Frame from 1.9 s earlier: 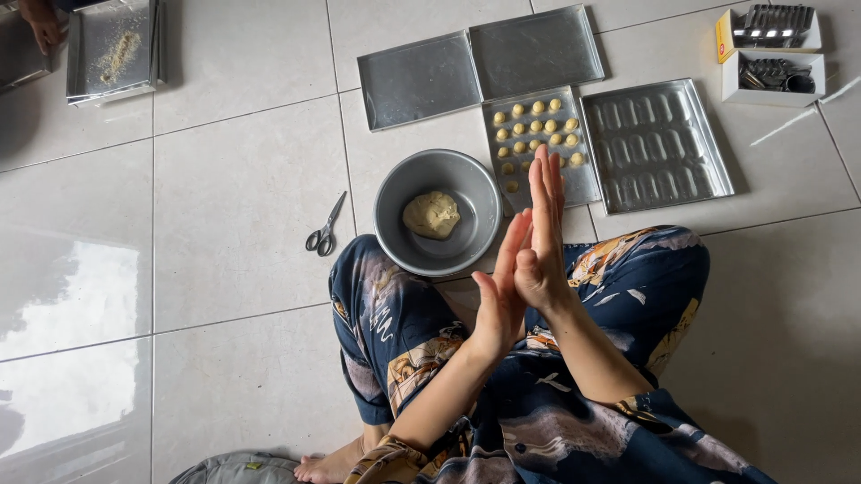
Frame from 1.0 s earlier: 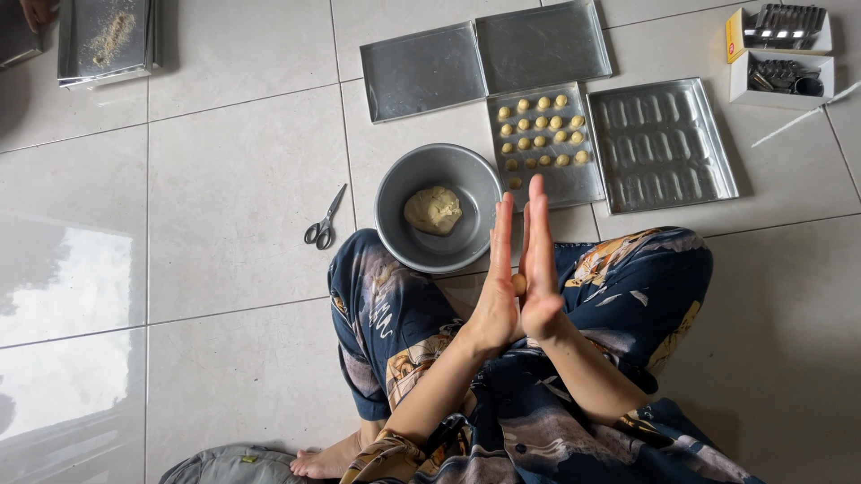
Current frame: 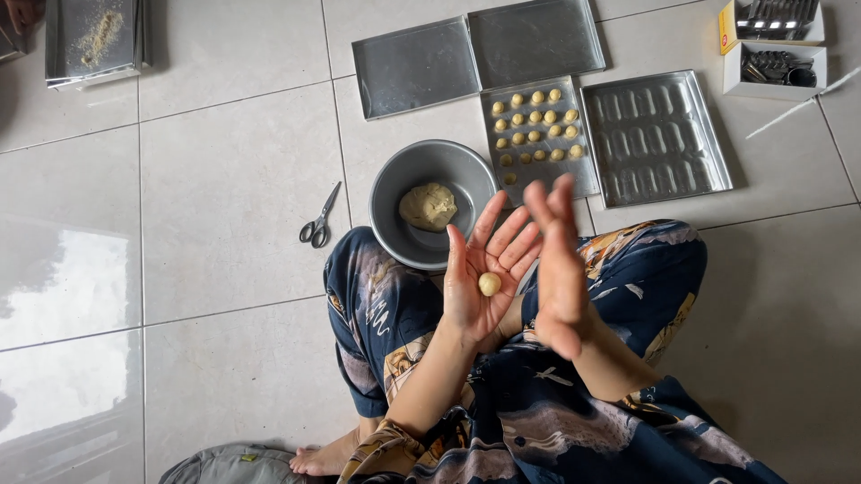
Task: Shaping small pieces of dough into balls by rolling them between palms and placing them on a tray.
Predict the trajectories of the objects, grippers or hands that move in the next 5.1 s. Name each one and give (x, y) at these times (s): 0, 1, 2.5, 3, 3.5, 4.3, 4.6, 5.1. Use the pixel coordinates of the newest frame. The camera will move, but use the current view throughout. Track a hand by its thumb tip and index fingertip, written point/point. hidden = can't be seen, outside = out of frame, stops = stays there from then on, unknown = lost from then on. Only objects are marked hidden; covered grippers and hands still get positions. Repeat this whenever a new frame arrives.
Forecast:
small yellow dough ball: (490, 284) hidden hidden (537, 175) (526, 179) stops
left hand: (447, 236)/(500, 201) (467, 245)/(528, 216) (450, 226)/(461, 208) (420, 229)/(432, 213) (413, 225)/(422, 210) (442, 225)/(424, 194) (434, 219)/(427, 186) (439, 220)/(433, 188)
right hand: (564, 365)/(538, 219) (486, 352)/(479, 238) (519, 244)/(511, 237) (533, 181)/(532, 168) (563, 191)/(555, 168) (446, 214)/(441, 209) (448, 215)/(443, 199) (447, 215)/(448, 213)

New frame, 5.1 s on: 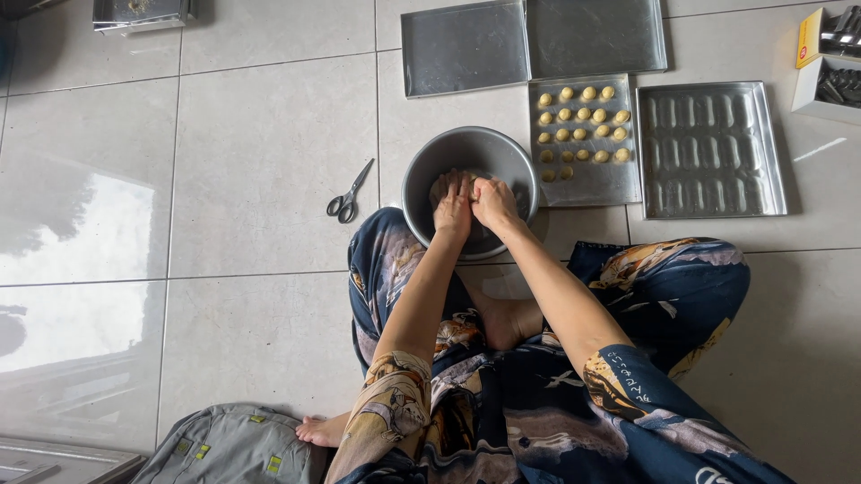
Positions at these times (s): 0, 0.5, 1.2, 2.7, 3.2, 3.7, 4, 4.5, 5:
left hand: (468, 205)/(466, 171) (465, 209)/(468, 173) (479, 213)/(490, 183) (469, 211)/(482, 173) (483, 200)/(501, 181) (429, 237)/(488, 168) (499, 276)/(545, 216) (469, 268)/(530, 191) (442, 277)/(503, 175)
right hand: (478, 201)/(479, 199) (483, 207)/(483, 198) (484, 203)/(486, 202) (508, 212)/(500, 202) (482, 252)/(483, 249) (457, 359)/(443, 275) (504, 382)/(494, 268) (501, 401)/(485, 278) (490, 386)/(489, 268)

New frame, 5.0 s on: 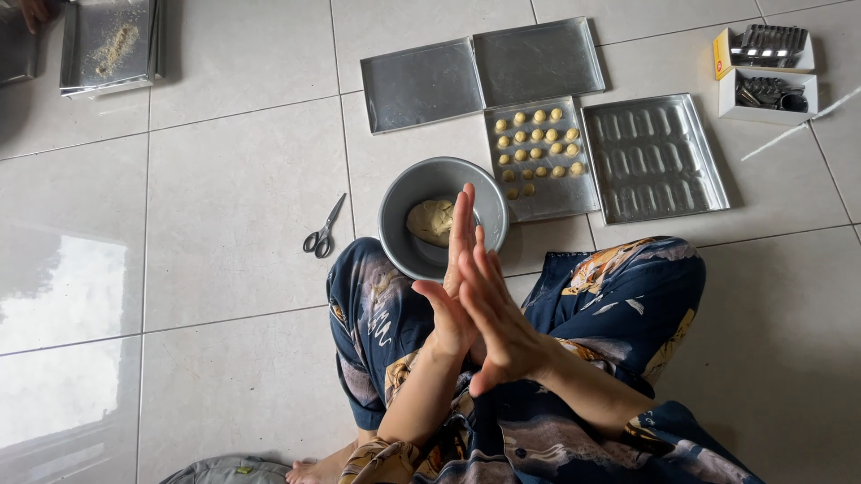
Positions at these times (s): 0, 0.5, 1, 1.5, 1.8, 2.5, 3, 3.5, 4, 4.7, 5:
small yellow dough ball: hidden hidden (500, 304) (528, 333) (509, 318) hidden hidden hidden (487, 311) hidden hidden
left hand: (419, 292)/(468, 193) (461, 260)/(509, 222) (465, 248)/(527, 221) (486, 303)/(535, 240) (450, 307)/(498, 221) (450, 304)/(488, 218) (431, 299)/(476, 215) (423, 299)/(473, 215) (423, 300)/(472, 218) (459, 279)/(489, 224) (463, 284)/(506, 234)
right hand: (476, 398)/(464, 281) (487, 338)/(474, 238) (623, 366)/(658, 221) (575, 371)/(558, 230) (510, 373)/(495, 251) (514, 405)/(491, 290) (490, 402)/(476, 294) (480, 383)/(470, 276) (478, 372)/(475, 253) (475, 403)/(451, 300) (485, 381)/(479, 255)

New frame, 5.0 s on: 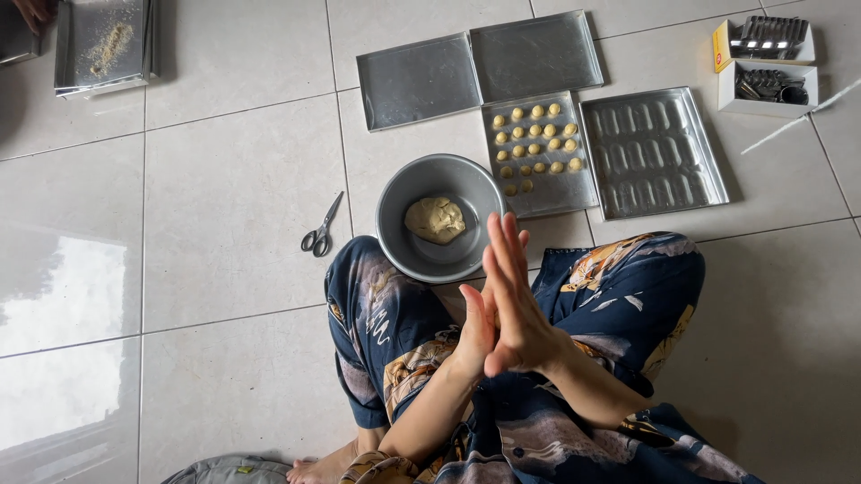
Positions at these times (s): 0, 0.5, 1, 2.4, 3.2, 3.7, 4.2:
left hand: (459, 283)/(503, 232) (449, 283)/(496, 228) (440, 280)/(488, 220) (454, 266)/(505, 233) (453, 277)/(500, 223) (458, 273)/(509, 227) (467, 283)/(514, 245)
right hand: (482, 380)/(475, 253) (466, 413)/(458, 288) (466, 402)/(443, 297) (475, 346)/(479, 267) (480, 348)/(477, 246) (489, 359)/(485, 247) (491, 354)/(486, 249)

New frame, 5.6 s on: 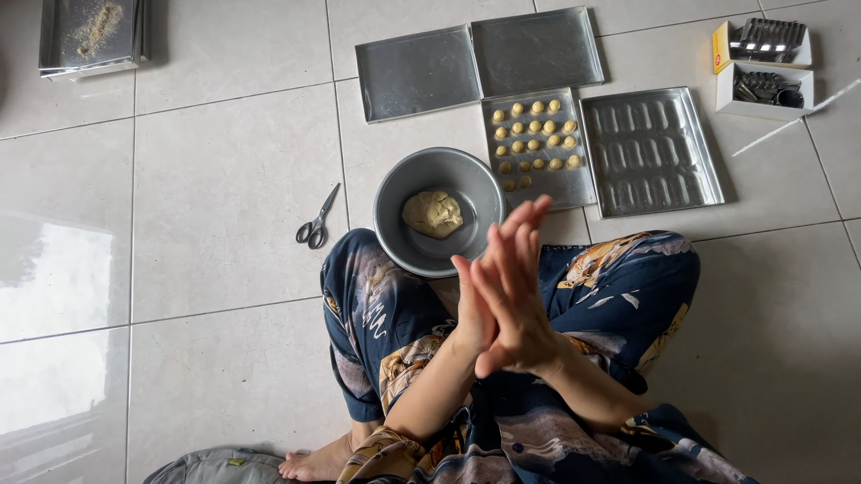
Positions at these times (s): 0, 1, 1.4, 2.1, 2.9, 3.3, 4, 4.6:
left hand: (451, 258)/(519, 217) (438, 257)/(496, 198) (417, 264)/(478, 200) (477, 239)/(550, 222) (438, 285)/(492, 192) (424, 290)/(473, 191) (454, 245)/(526, 208) (447, 253)/(516, 209)
right hand: (482, 382)/(478, 260) (478, 365)/(474, 253) (477, 356)/(467, 237) (615, 374)/(578, 221) (490, 397)/(482, 275) (487, 389)/(474, 269) (573, 377)/(538, 220) (489, 340)/(473, 211)

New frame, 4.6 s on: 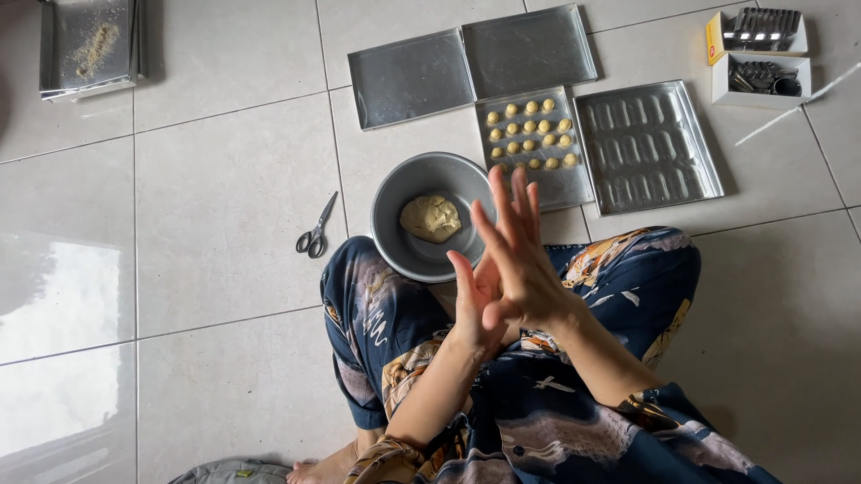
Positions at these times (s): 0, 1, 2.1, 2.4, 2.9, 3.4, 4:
small yellow dough ball: hidden (490, 277) (511, 289) (495, 284) (506, 283) (500, 284) hidden
left hand: (439, 254)/(507, 206) (403, 260)/(469, 192) (488, 331)/(492, 206) (460, 338)/(465, 199) (481, 334)/(485, 200) (470, 246)/(506, 202) (456, 288)/(500, 191)
right hand: (483, 338)/(462, 210) (479, 335)/(465, 213) (529, 390)/(554, 241) (537, 364)/(514, 248) (536, 377)/(525, 231) (549, 363)/(537, 206) (496, 346)/(500, 225)

